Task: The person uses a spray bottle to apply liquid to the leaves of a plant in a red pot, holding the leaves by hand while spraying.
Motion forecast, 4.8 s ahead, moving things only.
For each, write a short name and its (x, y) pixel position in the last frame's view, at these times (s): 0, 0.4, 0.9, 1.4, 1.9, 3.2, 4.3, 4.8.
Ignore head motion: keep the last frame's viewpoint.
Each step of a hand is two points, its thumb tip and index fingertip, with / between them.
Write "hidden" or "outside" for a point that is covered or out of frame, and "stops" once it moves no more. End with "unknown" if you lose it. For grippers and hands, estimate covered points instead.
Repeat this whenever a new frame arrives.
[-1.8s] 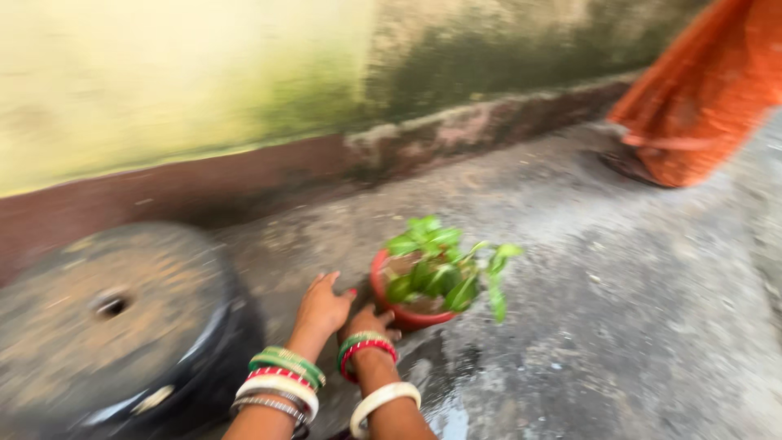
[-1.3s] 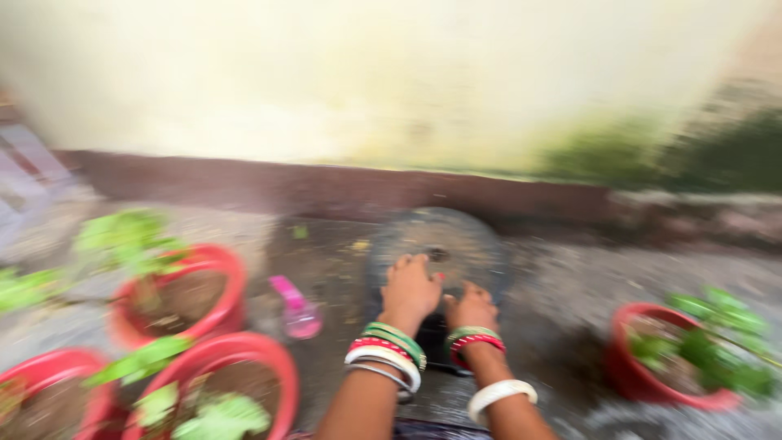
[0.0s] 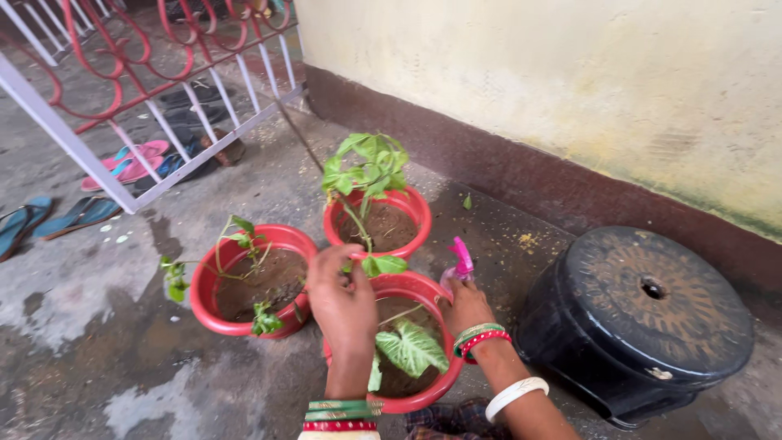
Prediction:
red pot with variegated leaves and bare stems: (397, 342) (395, 329) (402, 339) (404, 351) (442, 316) (714, 248) (719, 253) (719, 253)
pink spray bottle: (459, 271) (459, 271) (459, 271) (459, 271) (459, 271) (459, 271) (459, 271) (452, 299)
left hand: (354, 268)/(355, 251) (324, 335)/(321, 338) (345, 339)/(343, 342) (333, 350)/(338, 346) (365, 304)/(369, 297) (659, 249)/(619, 211) (449, 266)/(445, 269) (458, 273)/(450, 273)
right hand: (441, 299)/(450, 279) (431, 306)/(438, 288) (451, 324)/(455, 296) (469, 336)/(470, 325) (530, 308)/(530, 303) (743, 262)/outside (455, 260)/(474, 237) (459, 269)/(462, 268)

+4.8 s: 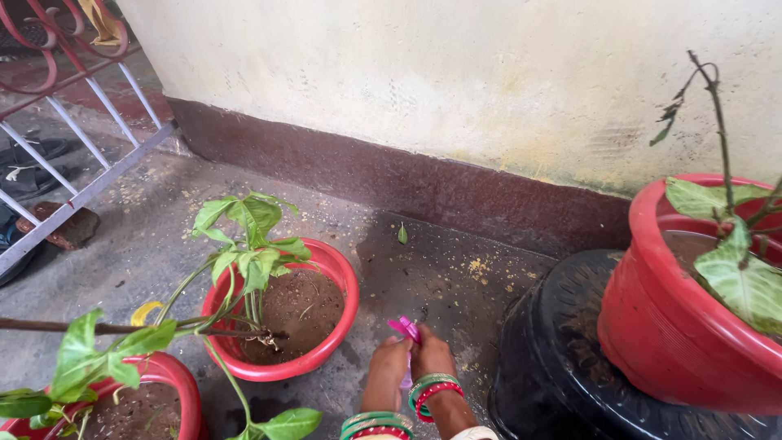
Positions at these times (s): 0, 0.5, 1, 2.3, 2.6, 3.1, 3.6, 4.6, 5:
pink spray bottle: (407, 352) (520, 418) outside hidden hidden hidden hidden hidden hidden
left hand: (409, 337)/(400, 335) (475, 315)/(460, 317) (685, 331)/(641, 340) outside outside/(774, 264) outside (772, 275)/(743, 259) outside outside
right hand: (411, 340)/(413, 335) (493, 354)/(494, 334) outside/(660, 337) outside outside outside outside outside outside

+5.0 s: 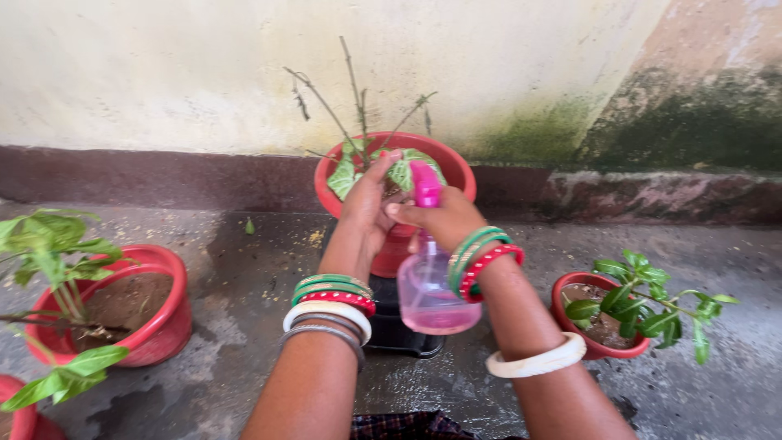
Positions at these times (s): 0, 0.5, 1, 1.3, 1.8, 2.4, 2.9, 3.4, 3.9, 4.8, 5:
pink spray bottle: (435, 264) (417, 269) (446, 277) (443, 276) (407, 277) (414, 273) (418, 271) (418, 271) (418, 282) (412, 284) (420, 282)
left hand: (391, 156)/(399, 157) (359, 155)/(383, 164) (351, 164)/(366, 165) (353, 157)/(362, 156) (333, 172)/(336, 177) (356, 179)/(363, 183) (355, 171)/(359, 177) (365, 174)/(372, 184) (356, 174)/(362, 182) (339, 169)/(357, 181) (342, 168)/(357, 178)
right hand: (394, 210)/(396, 212) (372, 214)/(376, 212) (398, 222)/(407, 227) (395, 223)/(409, 229) (356, 223)/(368, 228) (362, 223)/(373, 231) (367, 218)/(375, 223) (368, 218)/(376, 223) (363, 233)/(377, 234) (363, 231)/(378, 237) (372, 228)/(387, 233)

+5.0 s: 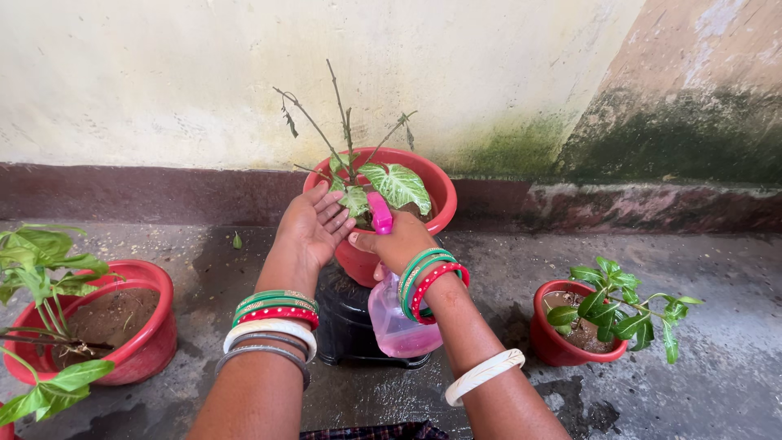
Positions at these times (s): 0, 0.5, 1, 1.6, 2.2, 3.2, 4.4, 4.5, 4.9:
pink spray bottle: (400, 293) (402, 285) (410, 276) (419, 284) (436, 287) (422, 285) (424, 286) (424, 286) (418, 289)
left hand: (323, 183)/(339, 193) (326, 182)/(335, 185) (349, 175)/(350, 176) (357, 164)/(389, 181) (368, 172)/(384, 187) (352, 186)/(371, 196) (350, 188)/(369, 196) (350, 188)/(370, 196) (345, 183)/(365, 190)
right hand: (352, 241)/(367, 245) (355, 231)/(372, 242) (368, 217)/(378, 224) (382, 226)/(386, 225) (396, 230)/(397, 229) (380, 232)/(386, 233) (378, 234)/(385, 231) stops

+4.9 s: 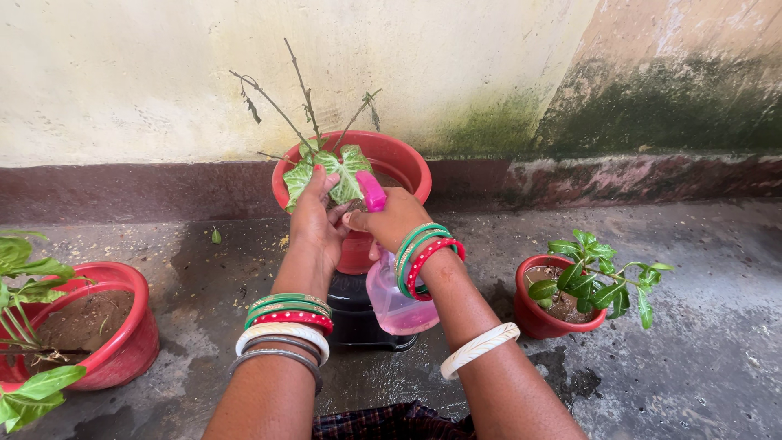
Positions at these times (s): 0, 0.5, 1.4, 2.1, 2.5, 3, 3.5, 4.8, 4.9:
right hand: (348, 219)/(355, 218) (359, 208)/(362, 203) (355, 217)/(360, 217) (347, 211)/(358, 211) (367, 214)/(377, 210) (351, 209)/(361, 207) (346, 213)/(356, 215) stops

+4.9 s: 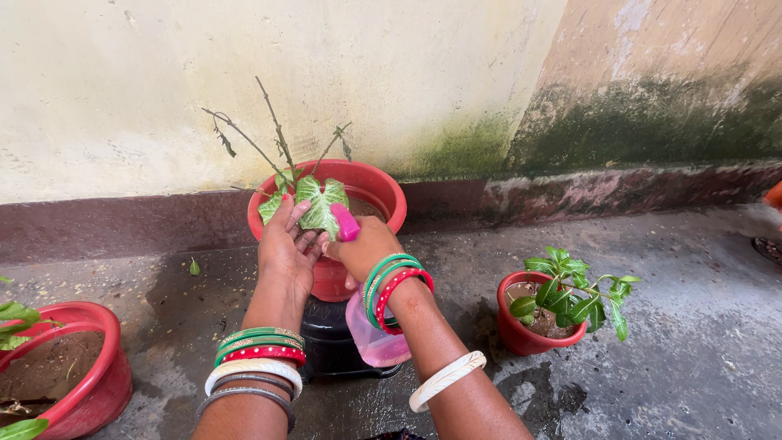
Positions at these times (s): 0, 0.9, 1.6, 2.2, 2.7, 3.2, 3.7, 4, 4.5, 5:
pink spray bottle: (371, 306) (376, 304) (352, 310) (349, 307) (353, 309) (352, 311) (359, 308) stops
left hand: (285, 196)/(307, 202) (263, 199)/(281, 201) (271, 211)/(280, 213) stops
right hand: (325, 247)/(338, 247) (328, 246)/(344, 242) (296, 258)/(312, 255) (293, 253)/(309, 253) (300, 250)/(311, 244) (297, 254)/(312, 249) (306, 252)/(320, 249) stops

